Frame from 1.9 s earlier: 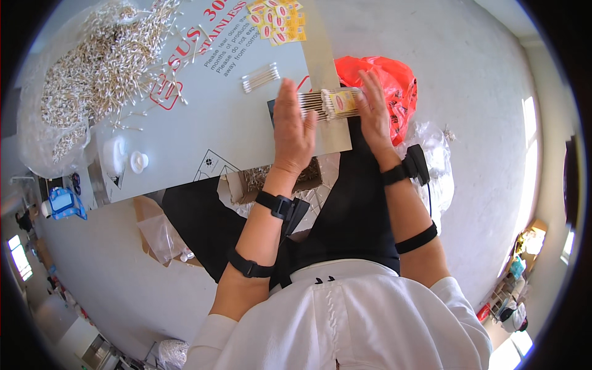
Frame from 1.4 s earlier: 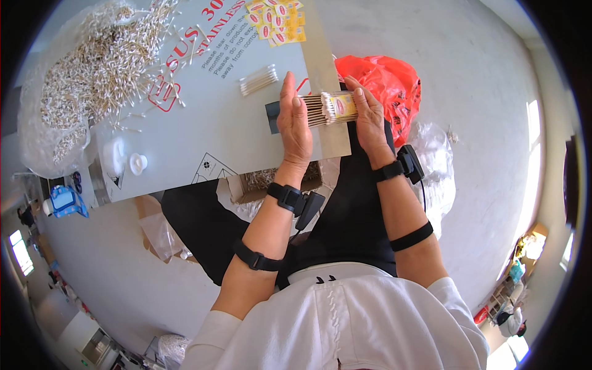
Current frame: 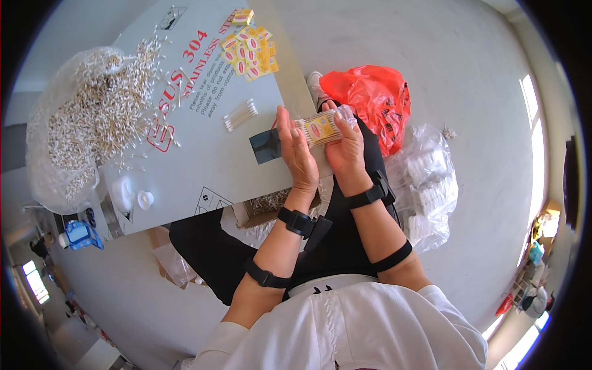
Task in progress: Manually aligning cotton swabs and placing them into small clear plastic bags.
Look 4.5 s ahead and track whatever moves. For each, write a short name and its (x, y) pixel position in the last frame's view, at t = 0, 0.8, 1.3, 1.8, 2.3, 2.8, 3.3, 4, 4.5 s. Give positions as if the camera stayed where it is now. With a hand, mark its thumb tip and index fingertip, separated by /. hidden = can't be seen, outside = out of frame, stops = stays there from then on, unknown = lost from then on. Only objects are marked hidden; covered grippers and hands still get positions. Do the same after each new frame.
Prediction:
small clear plastic bag with yellow label: (323, 128) (335, 124) stops
bundle of cotton swabs: (316, 129) (335, 125) stops
left hand: (294, 129)/(282, 106) (289, 122)/(293, 103) (289, 140)/(292, 125) (296, 134)/(298, 124) (282, 115)/(292, 111) (288, 144)/(300, 135) (285, 126)/(297, 123) (291, 112)/(293, 108) (285, 122)/(289, 119)
right hand: (336, 117)/(339, 106) (324, 120)/(331, 110) (334, 118)/(335, 108) (332, 117)/(333, 106) (339, 110)/(337, 98) (337, 113)/(337, 101) stops

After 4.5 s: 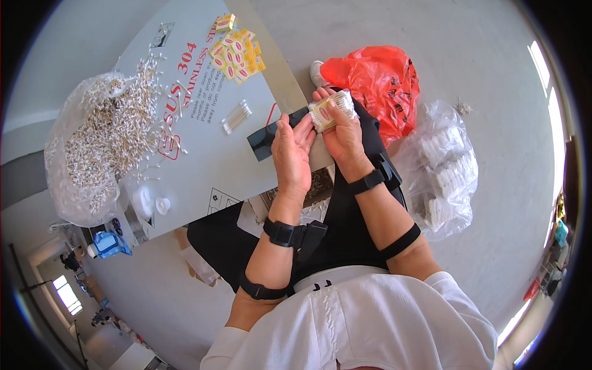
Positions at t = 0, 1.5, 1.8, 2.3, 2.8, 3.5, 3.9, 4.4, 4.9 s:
small clear plastic bag with yellow label: (331, 111) (332, 111) (330, 110) (332, 110) (333, 109) (343, 105) (341, 107) (331, 111) (355, 100)
bundle of cotton swabs: (331, 112) (332, 111) (330, 111) (332, 111) (333, 110) (343, 105) (341, 107) (331, 111) (355, 100)
left hand: (275, 119)/(285, 114) (276, 120)/(289, 112) (275, 128)/(288, 114) (283, 129)/(288, 113) (326, 129)/(300, 101) (356, 147)/(337, 101) unknown
right hand: (329, 102)/(330, 90) (332, 99)/(329, 90) (338, 96)/(333, 89) (334, 97)/(330, 89) (353, 93)/(330, 87) (385, 97)/(335, 81) (381, 95)/(331, 81) (340, 100)/(331, 90) (361, 86)/(357, 78)

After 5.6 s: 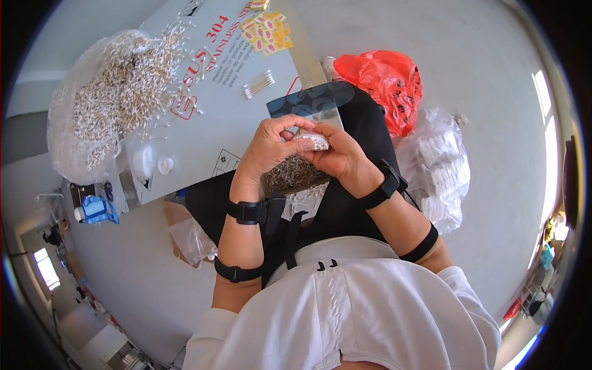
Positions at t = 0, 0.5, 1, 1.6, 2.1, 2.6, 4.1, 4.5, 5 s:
small clear plastic bag with yellow label: (313, 141) (302, 131) (300, 129) (300, 126) (299, 131) (297, 128) (287, 128) (285, 127) (292, 125)
bundle of cotton swabs: (313, 141) (302, 131) (300, 129) (300, 131) (299, 132) hidden hidden hidden (292, 126)
left hand: (311, 143)/(314, 128) (299, 129)/(298, 122) (305, 128)/(303, 126) (308, 127)/(303, 127) (298, 124)/(300, 122) (307, 125)/(305, 123) (301, 131)/(303, 112) stops
right hand: (311, 119)/(298, 123) (316, 142)/(313, 144) (305, 138)/(301, 124) (305, 136)/(303, 122) (305, 136)/(304, 123) (306, 136)/(303, 124) (290, 128)/(306, 122) (288, 123)/(307, 124) (291, 121)/(305, 122)

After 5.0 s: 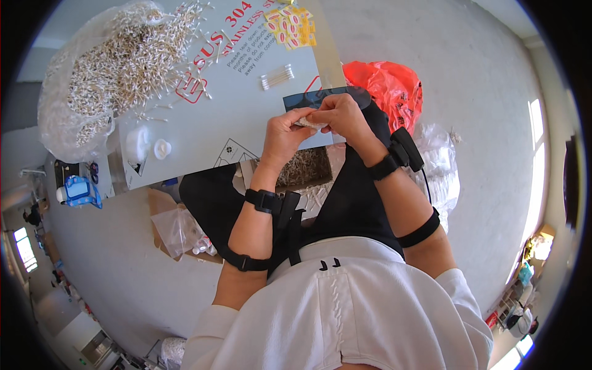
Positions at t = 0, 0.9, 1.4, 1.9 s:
left hand: (315, 131)/(317, 111) (304, 126)/(302, 118) (298, 122)/(297, 119) (297, 129)/(296, 115)
right hand: (309, 118)/(322, 121) (324, 122)/(324, 117) (322, 123)/(326, 119) (311, 125)/(315, 122)

